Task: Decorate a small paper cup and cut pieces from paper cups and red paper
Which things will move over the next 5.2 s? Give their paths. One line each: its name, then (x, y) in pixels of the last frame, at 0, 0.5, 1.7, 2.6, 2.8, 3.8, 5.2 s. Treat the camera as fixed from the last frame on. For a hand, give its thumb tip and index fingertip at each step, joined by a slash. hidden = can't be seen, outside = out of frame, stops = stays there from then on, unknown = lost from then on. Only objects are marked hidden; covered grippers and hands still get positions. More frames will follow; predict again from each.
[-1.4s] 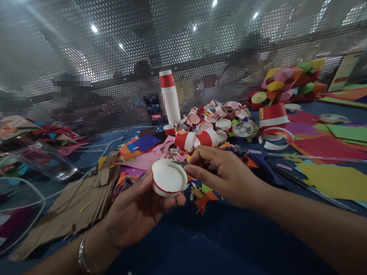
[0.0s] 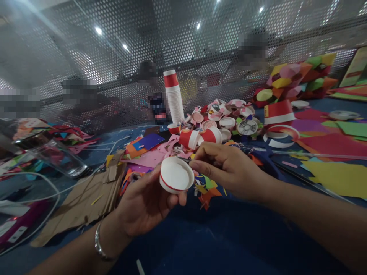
cut-down white paper cup base with red edge: (177, 175) (177, 172) (176, 167) (173, 167) (173, 168) (175, 174) (173, 177)
left hand: (161, 166)/(181, 168) (167, 164)/(184, 168) (176, 177)/(172, 157) (167, 176)/(177, 157) (167, 173)/(178, 156) (168, 185)/(178, 164) (159, 177)/(183, 167)

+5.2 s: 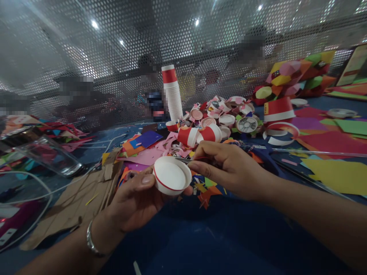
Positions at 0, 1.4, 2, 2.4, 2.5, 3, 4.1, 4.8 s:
cut-down white paper cup base with red edge: (172, 176) (174, 170) (174, 170) (175, 171) (176, 173) (176, 176) (177, 182) (168, 169)
left hand: (157, 176)/(182, 165) (163, 171)/(176, 159) (164, 170)/(178, 162) (163, 170)/(179, 163) (164, 173)/(181, 164) (162, 172)/(183, 171) (159, 171)/(183, 182) (163, 168)/(173, 160)

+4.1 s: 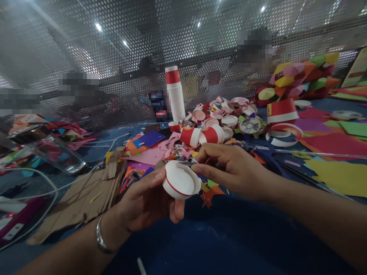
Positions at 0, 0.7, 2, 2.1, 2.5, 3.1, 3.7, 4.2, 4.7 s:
cut-down white paper cup base with red edge: (181, 180) (173, 167) (177, 174) (177, 175) (178, 178) (179, 181) (179, 182) (176, 179) (178, 181)
left hand: (164, 169)/(188, 180) (168, 166)/(178, 159) (170, 171)/(185, 167) (171, 173)/(186, 168) (169, 173)/(188, 172) (169, 176)/(189, 177) (167, 173)/(191, 181) (159, 166)/(191, 179) (163, 171)/(193, 181)

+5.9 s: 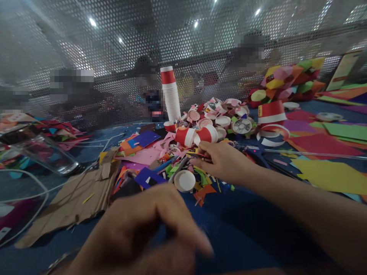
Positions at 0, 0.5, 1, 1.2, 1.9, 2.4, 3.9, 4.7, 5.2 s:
cut-down white paper cup base with red edge: (185, 181) (185, 181) (185, 181) (185, 181) (174, 164) (177, 167) (171, 157) stops
small metal scissors: (193, 155) (193, 157) (196, 157) (196, 156) (186, 151) (185, 156) (182, 162) stops
right hand: (193, 160)/(206, 159) (193, 162)/(203, 161) (194, 161)/(205, 161) (195, 160)/(206, 160) (184, 157)/(198, 160) (181, 164)/(191, 161) (182, 171)/(191, 169) (181, 171)/(196, 172) (181, 172)/(196, 174)

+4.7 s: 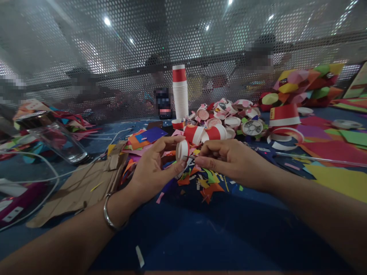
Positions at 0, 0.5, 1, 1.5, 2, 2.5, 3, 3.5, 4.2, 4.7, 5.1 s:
cut-down white paper cup base with red edge: (182, 151) (181, 151) (183, 152) (184, 154) (178, 155) (192, 175) (190, 176) (186, 164) (184, 162) (185, 164) (183, 161)
small metal scissors: (193, 157) (192, 157) (194, 155) (194, 154) (194, 152) (199, 157) (200, 152) (198, 149) (193, 156) (191, 156) (194, 147)
left hand: (189, 164)/(186, 142) (188, 163)/(183, 141) (188, 165)/(186, 143) (189, 166)/(188, 142) (182, 152)/(186, 146) (196, 164)/(196, 176) (198, 173)/(196, 172) (192, 165)/(192, 162) (189, 167)/(190, 164) (192, 166)/(187, 168) (188, 161)/(186, 162)
right hand: (191, 163)/(205, 167) (191, 164)/(205, 168) (192, 160)/(204, 167) (192, 161)/(207, 167) (193, 162)/(205, 166) (191, 169)/(200, 165) (195, 167)/(203, 168) (194, 161)/(202, 162) (192, 166)/(200, 165) (192, 162)/(201, 169) (194, 152)/(206, 160)

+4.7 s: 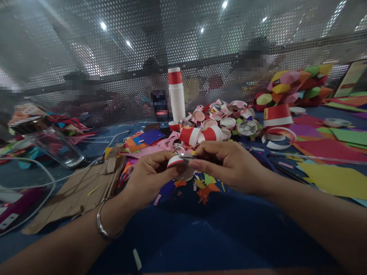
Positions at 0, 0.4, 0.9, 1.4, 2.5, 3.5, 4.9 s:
cut-down white paper cup base with red edge: (179, 166) (178, 163) (177, 160) (186, 168) (182, 161) (177, 152) (179, 155)
small metal scissors: (186, 158) (189, 149) (190, 153) (195, 148) hidden (186, 159) (187, 162)
left hand: (187, 167)/(183, 170) (184, 163)/(182, 164) (185, 160)/(174, 157) (178, 148)/(193, 162) (184, 177)/(185, 148) (182, 167)/(180, 143) (185, 168)/(183, 144)
right hand: (187, 164)/(197, 170) (189, 154)/(201, 162) (186, 163)/(192, 160) (191, 164)/(197, 163) (194, 146)/(202, 163) (184, 170)/(192, 171) (185, 169)/(193, 174)

